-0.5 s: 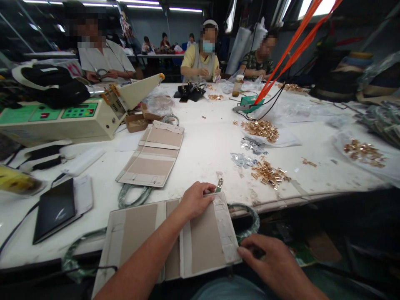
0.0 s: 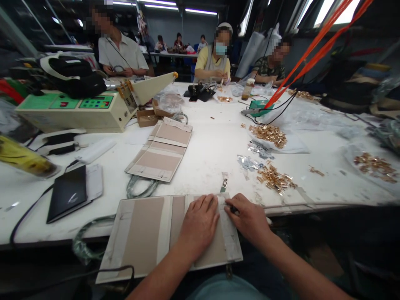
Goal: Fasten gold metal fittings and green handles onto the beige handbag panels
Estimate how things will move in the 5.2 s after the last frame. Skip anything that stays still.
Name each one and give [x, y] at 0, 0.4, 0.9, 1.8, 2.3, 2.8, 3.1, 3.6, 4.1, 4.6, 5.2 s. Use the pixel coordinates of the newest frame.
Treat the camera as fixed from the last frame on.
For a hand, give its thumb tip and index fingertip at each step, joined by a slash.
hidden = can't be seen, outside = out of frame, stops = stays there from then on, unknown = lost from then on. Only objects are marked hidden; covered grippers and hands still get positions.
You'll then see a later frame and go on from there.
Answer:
small hand pressing tool: [233, 209] [230, 210] [233, 194] [234, 194] [234, 193] [232, 194] [231, 195] [238, 191] [232, 195] [221, 201] [217, 203]
small silver backing plate: hidden hidden hidden [242, 160] [221, 198] stops
right hand: [229, 208]/[225, 203] [228, 207]/[225, 207] [232, 193]/[231, 193] [245, 161]/[244, 162] [225, 199]/[225, 201] [225, 196]/[226, 200] [225, 197]/[226, 200] [225, 192]/[230, 197] [243, 171]/[245, 188] [218, 178]/[227, 198] [216, 180]/[226, 200]

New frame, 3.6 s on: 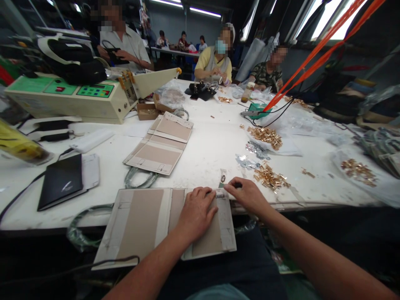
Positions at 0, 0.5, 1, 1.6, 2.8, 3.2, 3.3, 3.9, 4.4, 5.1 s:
beige handbag panel with green handles: [176, 223] [175, 223] [175, 224] [176, 224] [174, 213] [174, 205] [175, 204] [176, 216] stops
small hand pressing tool: [236, 185] [232, 188] [221, 193] [217, 194] hidden hidden hidden [241, 191] [235, 203] [242, 197]
silver backing plate with holes: hidden hidden hidden hidden hidden hidden [255, 148] [229, 197] [223, 206] [222, 211]
left hand: [215, 208]/[217, 193] [216, 208]/[217, 194] [216, 208]/[218, 195] [216, 209]/[217, 196] [199, 238]/[223, 214] [206, 220]/[220, 214] [206, 220]/[220, 213] [219, 246]/[226, 215] stops
right hand: [224, 186]/[228, 191] [243, 165]/[244, 182] [219, 171]/[226, 190] [218, 172]/[226, 192] [265, 158]/[262, 158] [258, 148]/[257, 148] [259, 149]/[257, 148] [231, 195]/[231, 194] [224, 209]/[224, 207] [228, 195]/[229, 200]

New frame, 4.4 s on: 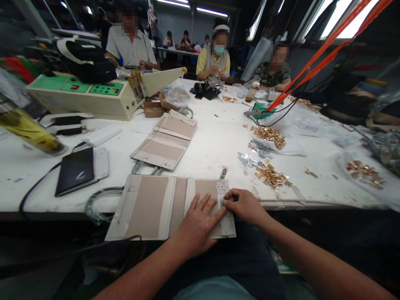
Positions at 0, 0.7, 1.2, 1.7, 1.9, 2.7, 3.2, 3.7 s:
small hand pressing tool: [235, 197] [242, 191] [236, 195] [224, 195] [221, 195] [239, 202] [230, 207] [219, 208]
left hand: [217, 239]/[226, 208] [217, 236]/[226, 209] [218, 240]/[226, 210] [217, 241]/[225, 211] [216, 240]/[224, 212] [217, 234]/[222, 214] [216, 234]/[221, 215] [217, 236]/[219, 217]
right hand: [224, 203]/[224, 202] [229, 188]/[230, 194] [254, 170]/[253, 184] [222, 169]/[226, 187] [215, 170]/[221, 189] [259, 178]/[257, 193] [229, 186]/[231, 203] [211, 188]/[221, 208]

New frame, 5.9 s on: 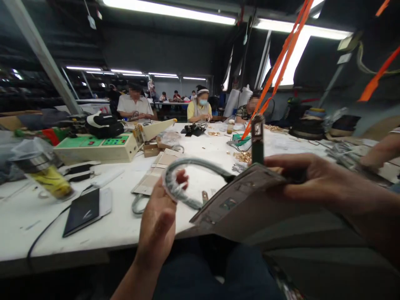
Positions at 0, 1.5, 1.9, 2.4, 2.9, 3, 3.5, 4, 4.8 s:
beige handbag panel with green handles: [275, 212] [236, 231] [236, 233] [236, 235] [237, 237] [236, 237] stops
small silver backing plate: hidden [227, 180] [224, 179] [209, 209] [206, 208] stops
left hand: [165, 212]/[172, 172] [201, 227]/[202, 232] [200, 227]/[201, 231] [187, 233]/[179, 231] [204, 224]/[203, 208] [204, 225]/[203, 209] [204, 227]/[203, 210] [204, 227]/[202, 210] [201, 211]/[203, 209]
right hand: [271, 197]/[248, 171] [231, 183]/[231, 183] [229, 180]/[228, 181] [214, 212]/[212, 213] [211, 210]/[211, 212] [211, 210]/[211, 212] [210, 210]/[209, 211] stops

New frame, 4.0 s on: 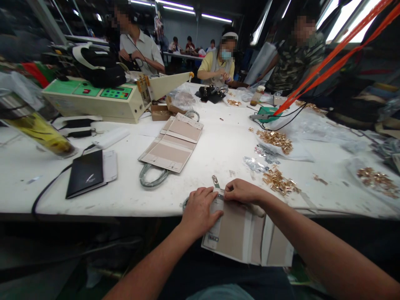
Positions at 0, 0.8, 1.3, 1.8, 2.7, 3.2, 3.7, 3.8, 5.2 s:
small hand pressing tool: hidden [252, 218] [254, 221] [254, 221] [249, 225] [255, 223] [253, 226] [253, 225] [235, 185]
left hand: [220, 212]/[218, 194] [218, 195]/[220, 192] [218, 195]/[225, 195] [221, 198]/[224, 197] [219, 198]/[221, 198] [219, 198]/[223, 197] [219, 198]/[221, 197] [217, 195]/[220, 190] [217, 193]/[216, 192]
right hand: [226, 199]/[229, 200] [225, 196]/[226, 199] [228, 197]/[228, 202] [228, 200]/[226, 202] [226, 200]/[225, 202] [231, 204]/[224, 201] [227, 199]/[226, 198] [228, 199]/[227, 199] [238, 167]/[242, 184]

